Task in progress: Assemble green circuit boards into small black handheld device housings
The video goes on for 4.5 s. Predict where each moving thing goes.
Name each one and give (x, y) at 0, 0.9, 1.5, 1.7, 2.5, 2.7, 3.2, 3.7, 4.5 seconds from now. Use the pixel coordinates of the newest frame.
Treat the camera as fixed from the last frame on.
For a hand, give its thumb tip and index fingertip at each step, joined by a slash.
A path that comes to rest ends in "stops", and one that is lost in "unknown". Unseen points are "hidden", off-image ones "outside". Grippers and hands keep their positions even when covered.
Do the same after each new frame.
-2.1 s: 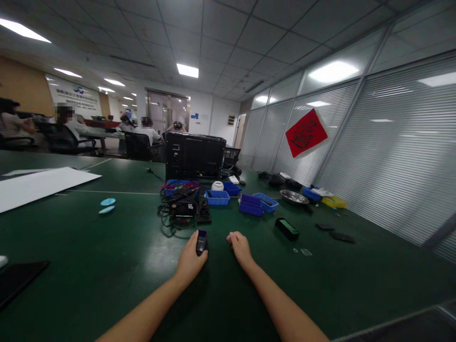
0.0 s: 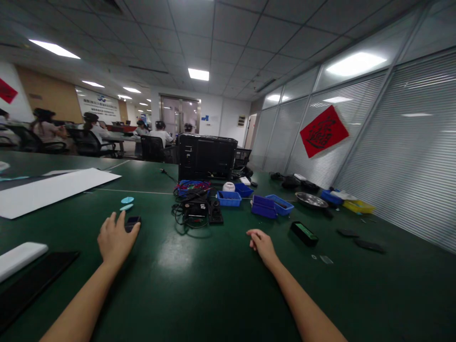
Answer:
black handheld device housing: (132, 225) (130, 226) (149, 228) (154, 229) (189, 239) (198, 241) (225, 242) (239, 240) (283, 232)
left hand: (138, 222)/(123, 213) (138, 227)/(123, 224) (153, 231)/(144, 224) (157, 231)/(148, 224) (191, 247)/(183, 230) (200, 254)/(194, 231) (227, 255)/(217, 231) (234, 262)/(233, 236) (233, 257)/(233, 237)
right hand: (252, 232)/(248, 234) (245, 253)/(242, 261) (244, 257)/(242, 265) (244, 256)/(241, 265) (243, 256)/(241, 266) (243, 256)/(240, 265) (243, 246)/(237, 249) (237, 242)/(244, 228) (281, 223)/(282, 224)

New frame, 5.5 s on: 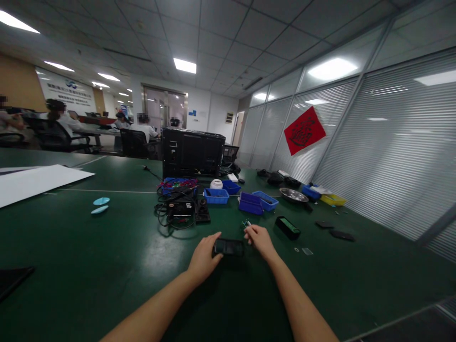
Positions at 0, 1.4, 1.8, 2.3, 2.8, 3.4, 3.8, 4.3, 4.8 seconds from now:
green circuit board with screen: (249, 229) (258, 226) (251, 228) (251, 228) (238, 224) (231, 235) (231, 239) (229, 240) (228, 242)
right hand: (246, 228)/(244, 234) (260, 232)/(265, 226) (251, 233)/(254, 224) (254, 233)/(259, 229) (244, 228)/(243, 222) (237, 242)/(234, 231) (236, 244)/(233, 234) (234, 245)/(231, 235) (234, 248)/(231, 237)

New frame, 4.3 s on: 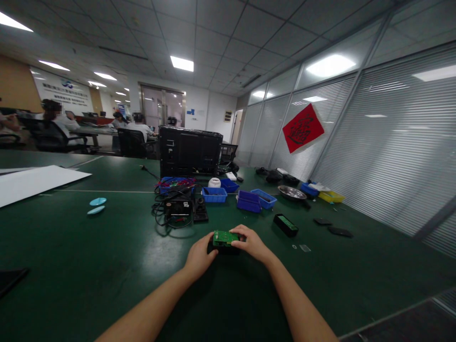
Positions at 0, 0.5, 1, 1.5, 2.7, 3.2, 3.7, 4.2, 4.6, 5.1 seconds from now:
black handheld device housing: (224, 247) (224, 247) (223, 246) (234, 235) (236, 229) (228, 230) (232, 232) (229, 238) (212, 240) (210, 239)
green circuit board with screen: (227, 238) (226, 240) (224, 242) (234, 232) hidden hidden hidden hidden hidden hidden
left hand: (215, 252)/(214, 233) (215, 252)/(214, 233) (213, 250)/(211, 229) (213, 249)/(212, 230) (214, 249)/(213, 231) (214, 250)/(213, 231) (214, 250)/(213, 232) (215, 245)/(213, 231) (218, 245)/(209, 227) (212, 247)/(204, 226)
right hand: (232, 243)/(229, 233) (232, 247)/(228, 236) (231, 245)/(228, 235) (235, 241)/(239, 233) (241, 237)/(240, 222) (224, 244)/(223, 228) (239, 228)/(237, 221) (232, 233)/(229, 230) (218, 244)/(218, 238) (222, 244)/(220, 240)

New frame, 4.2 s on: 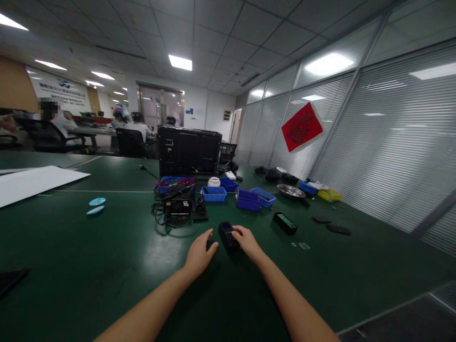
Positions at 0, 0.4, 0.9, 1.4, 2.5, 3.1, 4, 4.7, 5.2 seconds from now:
black handheld device housing: (229, 237) (211, 238) (209, 237) (201, 239) (119, 237) (79, 238) (133, 236) (175, 241) (216, 240)
left hand: (215, 244)/(213, 230) (217, 244)/(209, 226) (212, 245)/(204, 225) (205, 246)/(195, 226) (126, 237)/(111, 227) (91, 231)/(68, 233) (138, 236)/(127, 231) (174, 244)/(171, 233) (212, 258)/(210, 240)
right hand: (232, 232)/(229, 229) (217, 243)/(217, 237) (221, 242)/(219, 238) (226, 237)/(224, 234) (226, 237)/(225, 236) (226, 237)/(224, 235) (226, 237)/(224, 236) (226, 238)/(223, 236) (225, 234)/(222, 237)

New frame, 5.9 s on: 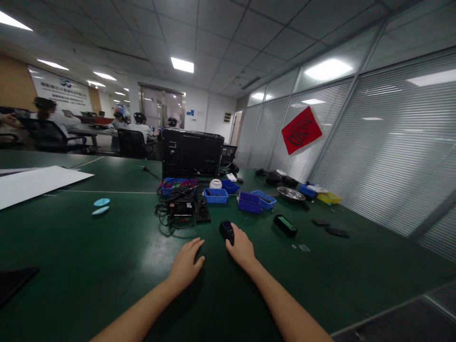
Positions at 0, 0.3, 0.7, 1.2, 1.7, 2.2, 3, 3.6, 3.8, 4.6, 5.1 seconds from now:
black handheld device housing: (227, 232) (240, 229) (249, 224) (229, 235) (224, 237) (218, 246) (215, 260) (214, 259) (215, 259) (213, 255) (213, 256)
green circuit board with screen: hidden hidden (245, 232) (247, 228) (247, 228) (247, 228) (247, 227) (240, 231) (240, 231) (239, 235) (221, 239)
left hand: (202, 257)/(204, 241) (202, 257)/(205, 243) (202, 257)/(204, 243) (202, 256)/(205, 242) (202, 257)/(205, 243) (208, 264)/(205, 235) (207, 270)/(208, 244) stops
right hand: (229, 240)/(232, 224) (240, 235)/(246, 221) (249, 228)/(256, 216) (236, 226)/(231, 228) (227, 239)/(229, 229) (227, 241)/(225, 247) (246, 231)/(251, 232) (244, 229)/(248, 227) (242, 234)/(244, 230) (241, 239)/(242, 231) (227, 247)/(225, 236)

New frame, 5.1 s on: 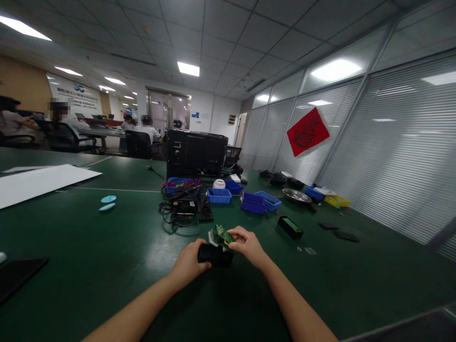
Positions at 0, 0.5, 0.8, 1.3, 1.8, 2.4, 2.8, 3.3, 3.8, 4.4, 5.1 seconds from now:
black handheld device housing: (215, 255) (215, 257) (214, 257) (215, 255) (215, 252) (205, 249) (202, 244) (191, 239) (189, 240) (180, 242) (181, 242)
green circuit board with screen: (223, 237) (217, 245) (217, 248) (216, 250) (215, 248) (204, 247) (202, 242) hidden hidden hidden hidden
left hand: (206, 266)/(207, 247) (206, 266)/(206, 245) (207, 266)/(206, 245) (207, 266)/(207, 245) (202, 256)/(202, 237) (210, 257)/(205, 234) (199, 253)/(203, 240) (186, 236)/(188, 236) (187, 237)/(183, 224) (178, 237)/(180, 231) (178, 237)/(181, 234)
right hand: (229, 245)/(227, 235) (222, 254)/(222, 242) (222, 257)/(221, 244) (221, 259)/(219, 245) (220, 259)/(217, 245) (219, 256)/(213, 241) (222, 254)/(216, 242) (224, 251)/(219, 242) (224, 253)/(218, 245) stops

